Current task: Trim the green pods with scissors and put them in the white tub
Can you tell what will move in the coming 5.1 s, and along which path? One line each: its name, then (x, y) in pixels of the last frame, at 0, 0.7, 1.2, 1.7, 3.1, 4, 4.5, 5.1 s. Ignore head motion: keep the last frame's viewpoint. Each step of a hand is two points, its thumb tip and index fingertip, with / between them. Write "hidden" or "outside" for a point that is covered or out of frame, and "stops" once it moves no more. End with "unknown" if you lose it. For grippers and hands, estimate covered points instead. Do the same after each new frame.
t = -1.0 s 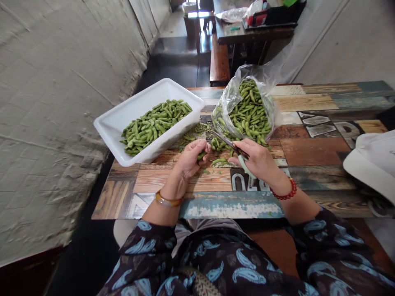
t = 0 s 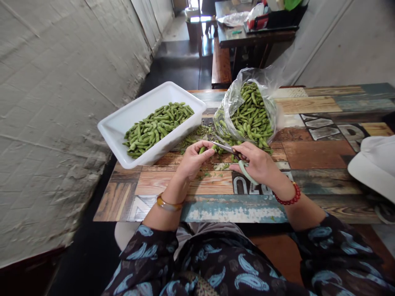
scissors with pale green handles: (236, 154) (234, 158) (235, 158) (234, 156) (234, 157) (244, 148) (242, 152) (238, 154)
left hand: (217, 150)/(212, 149) (220, 154)/(214, 154) (223, 156)/(215, 156) (222, 156)/(213, 156) (216, 150)/(210, 150) (205, 146)/(202, 145) (215, 153)/(218, 152) (208, 143)/(207, 142)
right hand: (231, 166)/(230, 151) (228, 169)/(227, 154) (228, 170)/(227, 156) (229, 169)/(227, 154) (227, 170)/(226, 154) (234, 158)/(236, 143) (232, 162)/(231, 147) (230, 165)/(232, 151)

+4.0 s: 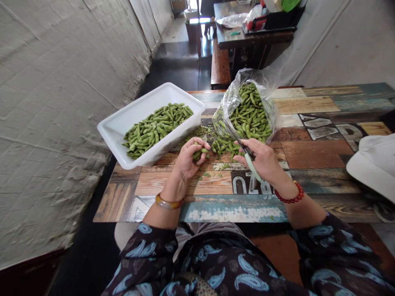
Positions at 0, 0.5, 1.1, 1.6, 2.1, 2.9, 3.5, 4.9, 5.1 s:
scissors with pale green handles: (243, 148) (241, 152) (238, 154) (237, 155) (237, 157) (238, 155) (240, 153) (235, 155) (234, 157)
handful of green pods: (198, 155) (199, 152) (201, 149) (201, 147) (202, 153) (198, 147) hidden (201, 148) (203, 150)
left hand: (205, 146)/(202, 145) (215, 153)/(217, 152) (207, 144)/(207, 142) (212, 147)/(209, 144) (211, 144)/(209, 148) (212, 147)/(208, 144) (220, 153)/(221, 149) (215, 149)/(209, 145) (219, 151)/(213, 148)
right hand: (233, 158)/(235, 143) (231, 162)/(230, 147) (229, 165)/(231, 151) (229, 165)/(229, 153) (228, 166)/(228, 155) (230, 165)/(230, 153) (231, 162)/(232, 150) (230, 168)/(229, 154) (229, 171)/(227, 155)

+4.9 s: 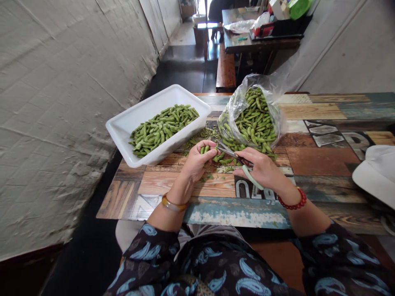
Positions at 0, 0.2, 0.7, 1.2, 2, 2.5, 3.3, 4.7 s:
left hand: (220, 151)/(213, 147) (224, 154)/(217, 150) (227, 158)/(224, 156) (221, 151)/(214, 152) (222, 153)/(215, 153) (221, 153)/(213, 153) (219, 162)/(220, 161) (226, 158)/(221, 160)

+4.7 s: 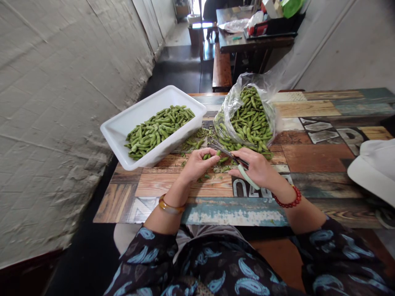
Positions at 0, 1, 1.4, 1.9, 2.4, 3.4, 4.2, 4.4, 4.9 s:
scissors with pale green handles: (235, 159) (235, 161) (235, 160) (235, 160) (235, 159) (233, 161) (251, 152) (259, 149) (278, 135)
left hand: (222, 158)/(217, 160) (222, 158)/(219, 161) (221, 158)/(220, 160) (221, 157)/(216, 159) (212, 149)/(207, 149) (214, 150)/(208, 150) unknown
right hand: (229, 171)/(228, 157) (229, 174)/(228, 159) (228, 175)/(227, 159) (229, 170)/(228, 159) (228, 173)/(228, 158) (226, 172)/(225, 158) (239, 161)/(240, 147) (245, 156)/(246, 144) (264, 140)/(263, 129)

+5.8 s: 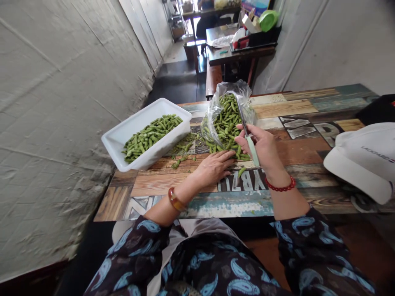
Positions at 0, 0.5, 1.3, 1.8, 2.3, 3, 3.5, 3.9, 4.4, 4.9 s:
scissors with pale green handles: (246, 132) (249, 129) (248, 130) (252, 131) (251, 130) (244, 132) (245, 132) (244, 128) (255, 126) (242, 135)
clear plastic bag of green pods: (228, 116) (228, 116) (228, 116) (226, 113) (229, 120) (225, 122) (225, 126) (230, 116) stops
left hand: (230, 172)/(236, 162) (233, 139)/(233, 124) (225, 159)/(232, 155) (234, 133)/(239, 127) (236, 118)/(231, 97) (227, 143)/(234, 136) (223, 175)/(221, 147) (222, 157)/(221, 134) (249, 206)/(258, 192) (205, 166)/(209, 159)
right hand: (233, 139)/(234, 128) (236, 136)/(237, 125) (235, 137)/(236, 126) (238, 134)/(240, 124) (237, 134)/(239, 123) (233, 135)/(236, 131) (235, 133)/(237, 129) (234, 130)/(238, 124) (244, 126)/(245, 120) (231, 139)/(232, 130)

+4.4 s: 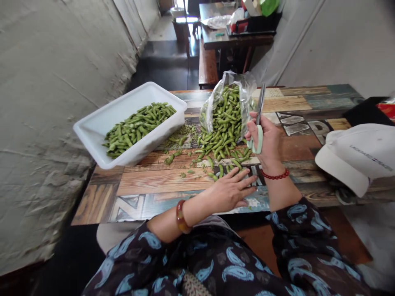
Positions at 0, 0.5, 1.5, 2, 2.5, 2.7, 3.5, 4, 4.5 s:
scissors with pale green handles: (258, 122) (243, 130) (234, 136) (236, 138) (227, 145) (220, 156) (210, 181) (205, 181) (213, 172)
single green pod: hidden hidden hidden hidden (196, 149) (192, 161) (185, 182) (182, 184) (178, 181)
left hand: (247, 203)/(256, 189) (202, 163)/(206, 155) (206, 147)/(208, 143) (218, 153)/(222, 155) (201, 150)/(202, 147) (193, 157)/(194, 160) (192, 181)/(194, 177) (193, 185)/(196, 184) (181, 178)/(183, 175)
right hand: (247, 121)/(247, 115) (232, 134)/(233, 125) (224, 140)/(224, 130) (224, 142)/(225, 132) (218, 151)/(217, 140) (211, 165)/(208, 150) (209, 194)/(204, 178) (204, 193)/(198, 180) (209, 184)/(207, 170)

